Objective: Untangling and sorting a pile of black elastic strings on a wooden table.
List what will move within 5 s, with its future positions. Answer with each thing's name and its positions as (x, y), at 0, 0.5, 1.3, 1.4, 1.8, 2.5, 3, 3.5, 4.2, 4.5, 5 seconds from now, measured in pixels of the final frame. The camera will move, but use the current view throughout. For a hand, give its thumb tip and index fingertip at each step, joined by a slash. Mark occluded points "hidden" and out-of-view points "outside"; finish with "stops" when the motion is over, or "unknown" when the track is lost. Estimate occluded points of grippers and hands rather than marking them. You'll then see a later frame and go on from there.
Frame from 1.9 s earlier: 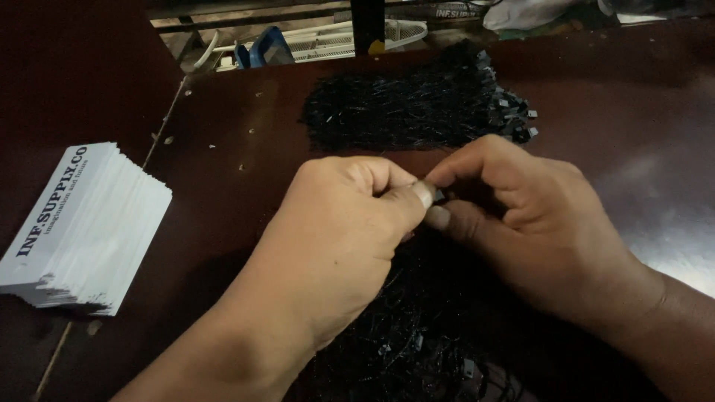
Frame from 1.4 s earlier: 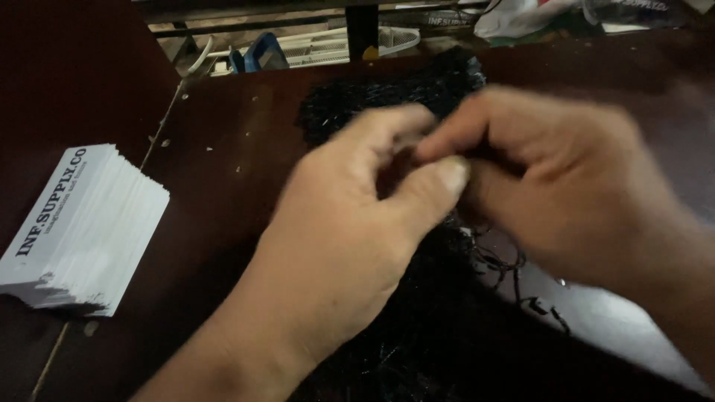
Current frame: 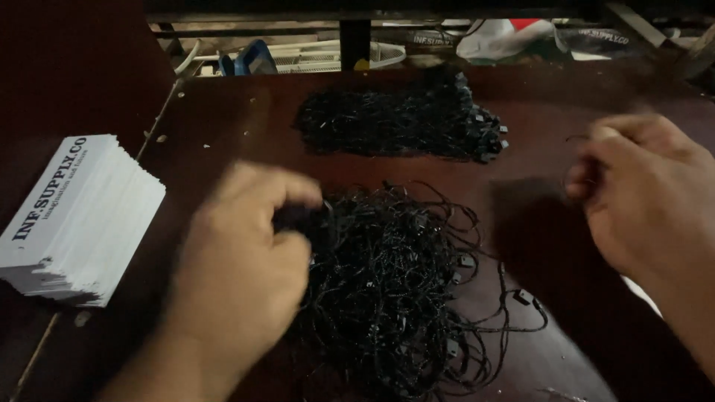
tangled pile of black strings: (380, 290) (363, 284) (363, 284) (363, 284) (363, 284) (363, 284) (363, 284) (363, 284) (363, 284) (363, 284) (373, 287)
black elastic string: (564, 140) (492, 111) (443, 124) (418, 118) (415, 138) (413, 135) (429, 92) (417, 107) (404, 102) hidden hidden
left hand: (279, 241)/(320, 204) (420, 147)/(431, 161) (451, 91)/(443, 99) (391, 94)/(393, 100) (407, 126)/(410, 126) (319, 145)/(325, 144) (356, 94)/(338, 99) (325, 113)/(332, 126) (306, 100)/(305, 97) (310, 190)/(292, 203) (342, 231)/(328, 221)
right hand: (591, 139)/(598, 133) (570, 87)/(574, 77) (415, 148)/(398, 139) (451, 129)/(453, 152) (414, 157)/(414, 168) (511, 127)/(511, 124) (500, 82)/(501, 87) (506, 90)/(503, 89) (506, 91)/(498, 84) (472, 141)/(465, 133) (420, 210)/(406, 201)

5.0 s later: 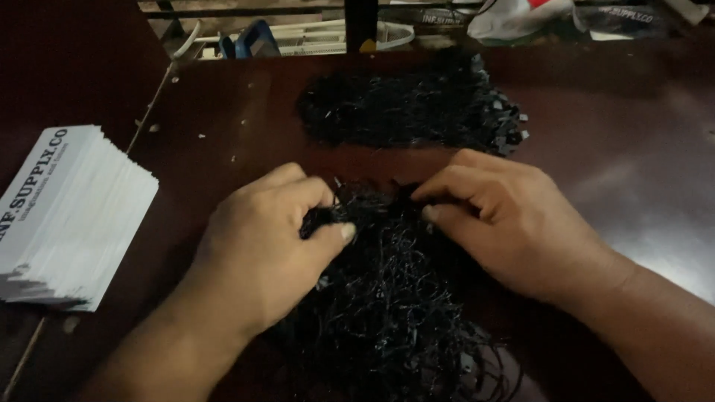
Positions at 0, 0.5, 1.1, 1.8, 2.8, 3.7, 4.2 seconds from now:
tangled pile of black strings: (380, 290) (390, 292) (394, 294) (401, 311) (378, 291) stops
black elastic string: hidden (388, 181) (396, 186) (434, 196) (466, 125) (415, 101) hidden
left hand: (347, 231)/(332, 220) (377, 176)/(377, 170) (381, 198)/(380, 179) (420, 212)/(419, 220) (357, 176)/(373, 184) (309, 108)/(323, 118) (277, 125)/(289, 123)
right hand: (431, 209)/(416, 198) (401, 188)/(391, 189) (399, 194)/(413, 200) (445, 167)/(461, 194) (578, 86)/(572, 96) (508, 85)/(513, 93) (536, 103)/(524, 95)

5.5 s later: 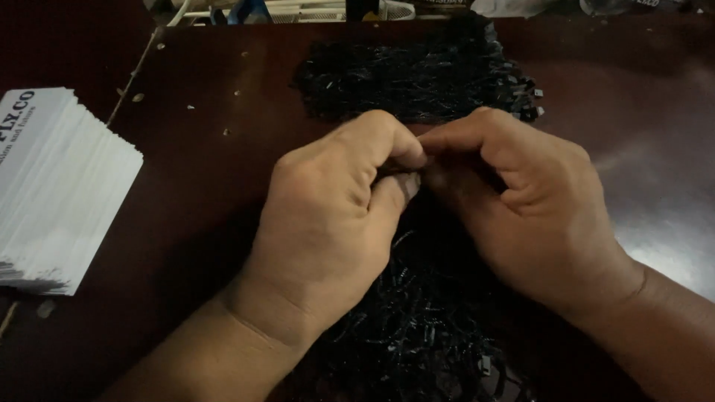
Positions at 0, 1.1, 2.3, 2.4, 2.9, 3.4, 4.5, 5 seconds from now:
tangled pile of black strings: (408, 290) (400, 289) (392, 276) (391, 277) (398, 286) (394, 289) (379, 280) (379, 280)
black elastic string: hidden (429, 167) (433, 150) (442, 150) (409, 173) (421, 171) (472, 100) (452, 91)
left hand: (415, 172)/(423, 174) (423, 198)/(414, 196) (355, 170)/(358, 188) (346, 169)/(358, 184) (379, 186)/(378, 196) (374, 181)/(372, 198) (549, 131)/(537, 99) (329, 106)/(342, 118)
right hand: (427, 166)/(413, 144) (441, 165)/(439, 163) (468, 133)/(478, 136) (480, 122)/(486, 132) (425, 176)/(438, 183) (442, 174)/(442, 169) (463, 44)/(472, 66) (576, 68)/(575, 66)

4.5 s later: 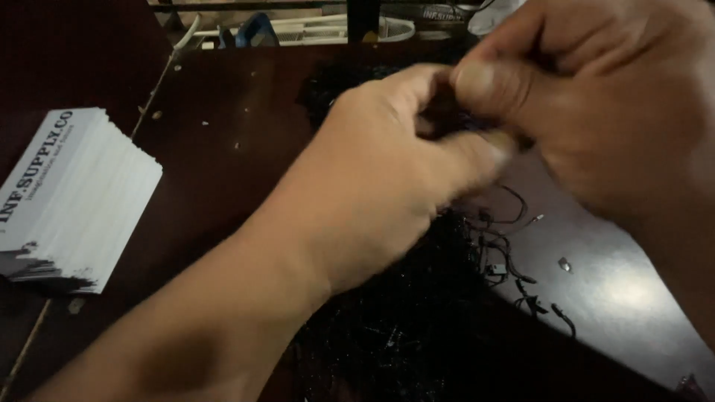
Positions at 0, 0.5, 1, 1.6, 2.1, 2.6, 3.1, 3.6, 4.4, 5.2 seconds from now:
tangled pile of black strings: (391, 301) (391, 301) (391, 301) (391, 301) (387, 271) (389, 275) (385, 289) stops
black elastic string: (458, 112) (444, 103) (424, 77) hidden hidden hidden hidden hidden hidden hidden
black elastic string: hidden hidden hidden hidden hidden hidden (453, 162) (483, 115) (476, 96) (460, 137)
left hand: (518, 138)/(514, 110) (332, 117)/(344, 128) (327, 77)/(325, 91) (296, 65)/(287, 57) (340, 181)/(325, 198) (343, 171)/(339, 182) (361, 129)/(355, 149) (462, 133)/(471, 138) (391, 118)/(389, 138) (337, 159)/(344, 166)
right hand: (450, 63)/(458, 82) (559, 81)/(558, 80) (526, 62)/(528, 72) (548, 46)/(546, 59) (436, 180)/(439, 184) (436, 189)/(438, 184) (460, 136)/(465, 159) (502, 68)/(493, 82) (575, 77)/(550, 69) (585, 95)/(594, 105)

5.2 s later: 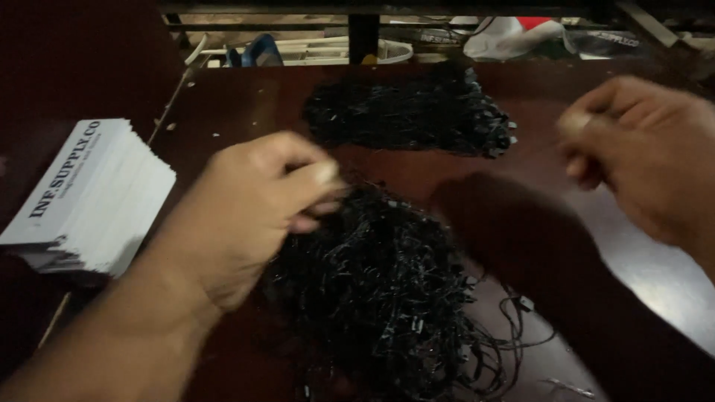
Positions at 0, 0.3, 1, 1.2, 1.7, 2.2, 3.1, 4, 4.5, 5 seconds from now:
black elastic string: (447, 154) (458, 162) (489, 144) (471, 140) (448, 146) (447, 139) (461, 166) (434, 174) (492, 140) (460, 143)
left hand: (335, 172)/(341, 179) (326, 195)/(327, 216) (375, 163)/(382, 191) (352, 147)/(354, 171) (340, 127)/(345, 104) (422, 117)/(435, 114) (463, 168)/(452, 152) (431, 118)/(428, 156) (472, 140)/(474, 161) (421, 118)/(442, 124)
right hand: (559, 117)/(568, 126) (589, 116)/(586, 122) (612, 105)/(614, 103) (599, 128)/(600, 124) (540, 145)/(535, 146) (410, 145)/(405, 146) (484, 149)/(481, 179) (451, 204)/(453, 224) (519, 125)/(519, 142) (489, 157)/(468, 126)

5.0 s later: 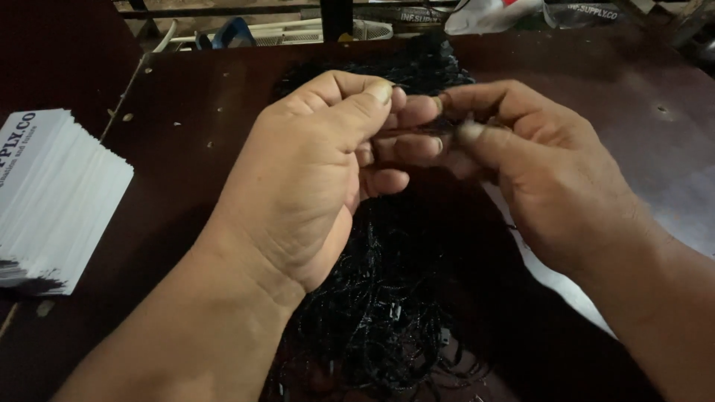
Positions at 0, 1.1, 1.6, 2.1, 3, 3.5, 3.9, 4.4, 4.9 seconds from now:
black elastic string: (430, 118) (412, 124) (435, 125) (432, 121) (412, 120) (424, 130) (413, 161) (399, 130) (396, 136)
left hand: (385, 91)/(408, 97) (367, 101)/(358, 142) (431, 137)/(420, 165) (403, 102)/(413, 130) (327, 99)/(345, 113) (316, 137)/(325, 155) (285, 156)/(301, 157) (228, 126)/(233, 102) (214, 140)/(211, 119)
right hand: (463, 133)/(440, 101) (467, 130)/(434, 158) (443, 117)/(451, 143) (456, 102)/(454, 123) (468, 100)/(486, 126) (519, 90)/(517, 105) (535, 150)/(507, 121) (576, 138)/(561, 108) (582, 129)/(578, 111)

